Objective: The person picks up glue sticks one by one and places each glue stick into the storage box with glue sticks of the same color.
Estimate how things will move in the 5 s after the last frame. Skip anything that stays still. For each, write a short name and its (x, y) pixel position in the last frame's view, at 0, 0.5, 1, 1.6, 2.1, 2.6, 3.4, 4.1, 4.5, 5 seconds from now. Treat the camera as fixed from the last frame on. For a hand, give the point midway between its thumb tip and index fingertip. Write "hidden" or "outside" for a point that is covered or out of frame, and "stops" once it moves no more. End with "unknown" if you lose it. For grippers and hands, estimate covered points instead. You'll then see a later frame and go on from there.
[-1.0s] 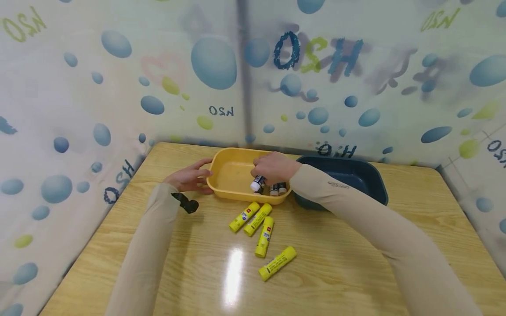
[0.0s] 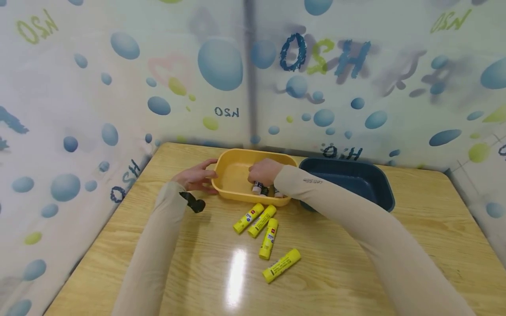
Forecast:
yellow glue stick: (281, 265) (281, 265) (281, 265) (281, 265) (281, 265) (281, 265) (280, 269) (278, 272) (281, 267) (293, 250)
right hand: (256, 184) (251, 177) (264, 193) (285, 222) (290, 242) (287, 259) (279, 266) (276, 271) (279, 264) (292, 246)

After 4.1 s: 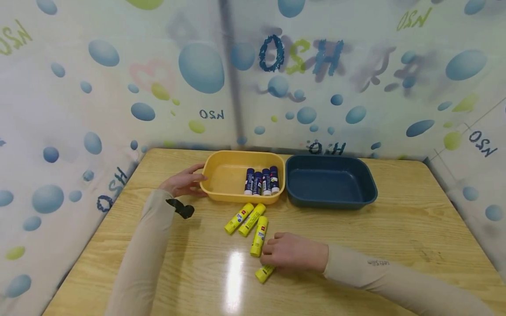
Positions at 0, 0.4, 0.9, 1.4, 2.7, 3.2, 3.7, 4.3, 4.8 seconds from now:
yellow glue stick: (269, 269) (271, 263) (282, 246) (295, 224) (306, 181) (299, 187) (298, 188) (301, 184) (301, 184)
left hand: (202, 172) (203, 173) (197, 175) (195, 181) (198, 182) (200, 179) (201, 176) (199, 179) (196, 189)
right hand: (266, 268) (269, 260) (280, 241) (293, 222) (302, 180) (294, 187) (293, 188) (303, 175) (334, 175)

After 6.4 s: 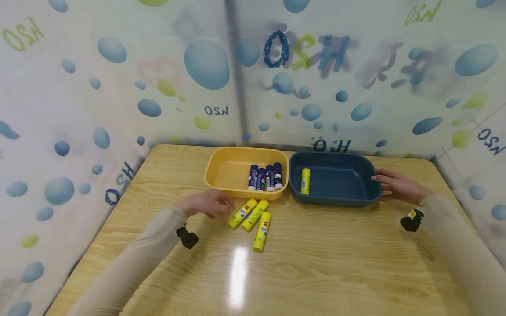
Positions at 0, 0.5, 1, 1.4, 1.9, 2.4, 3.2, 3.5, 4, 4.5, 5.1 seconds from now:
yellow glue stick: (242, 213) (242, 213) (242, 212) (242, 212) (242, 213) (247, 212) (270, 195) (281, 185) (297, 170) (311, 171) (318, 178)
left hand: (227, 209) (235, 213) (237, 215) (237, 215) (239, 216) (245, 216) (267, 198) (278, 188) (295, 173) (310, 173) (320, 175)

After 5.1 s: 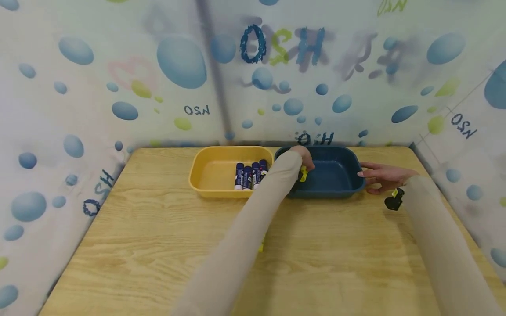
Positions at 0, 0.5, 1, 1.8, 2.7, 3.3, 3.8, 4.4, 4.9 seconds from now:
yellow glue stick: (304, 173) (300, 176) (298, 179) (288, 180) (284, 170) stops
yellow glue stick: (262, 246) (262, 246) (262, 246) (262, 246) (262, 246) (262, 246) (251, 236) (260, 239) (283, 237)
left hand: (305, 170) (305, 171) (296, 170) (297, 177) (272, 212) (258, 231) (256, 237) (260, 240) (282, 236)

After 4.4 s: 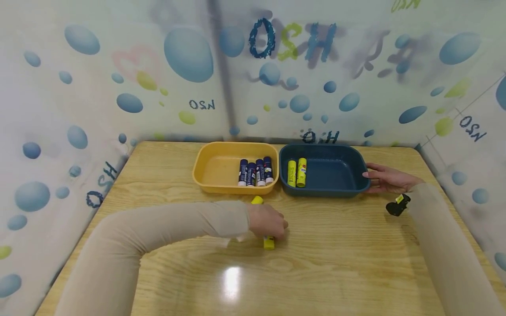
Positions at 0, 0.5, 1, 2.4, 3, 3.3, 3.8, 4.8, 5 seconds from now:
yellow glue stick: (269, 237) (293, 235) (313, 210) (314, 185) (311, 185) (309, 185) (305, 177) stops
left hand: (264, 237) (286, 235) (308, 210) (315, 182) (311, 181) (309, 181) (309, 182) (288, 220) (280, 218)

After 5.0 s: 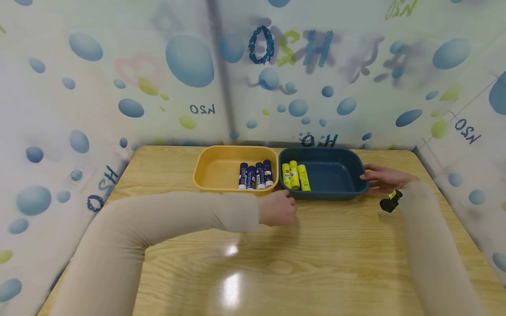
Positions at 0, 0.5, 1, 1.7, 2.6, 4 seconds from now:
yellow glue stick: (250, 224) (250, 224) (247, 227) (258, 231) (264, 233) (313, 191)
left hand: (280, 221) (262, 220) (251, 223) (255, 228) (256, 230) (306, 189)

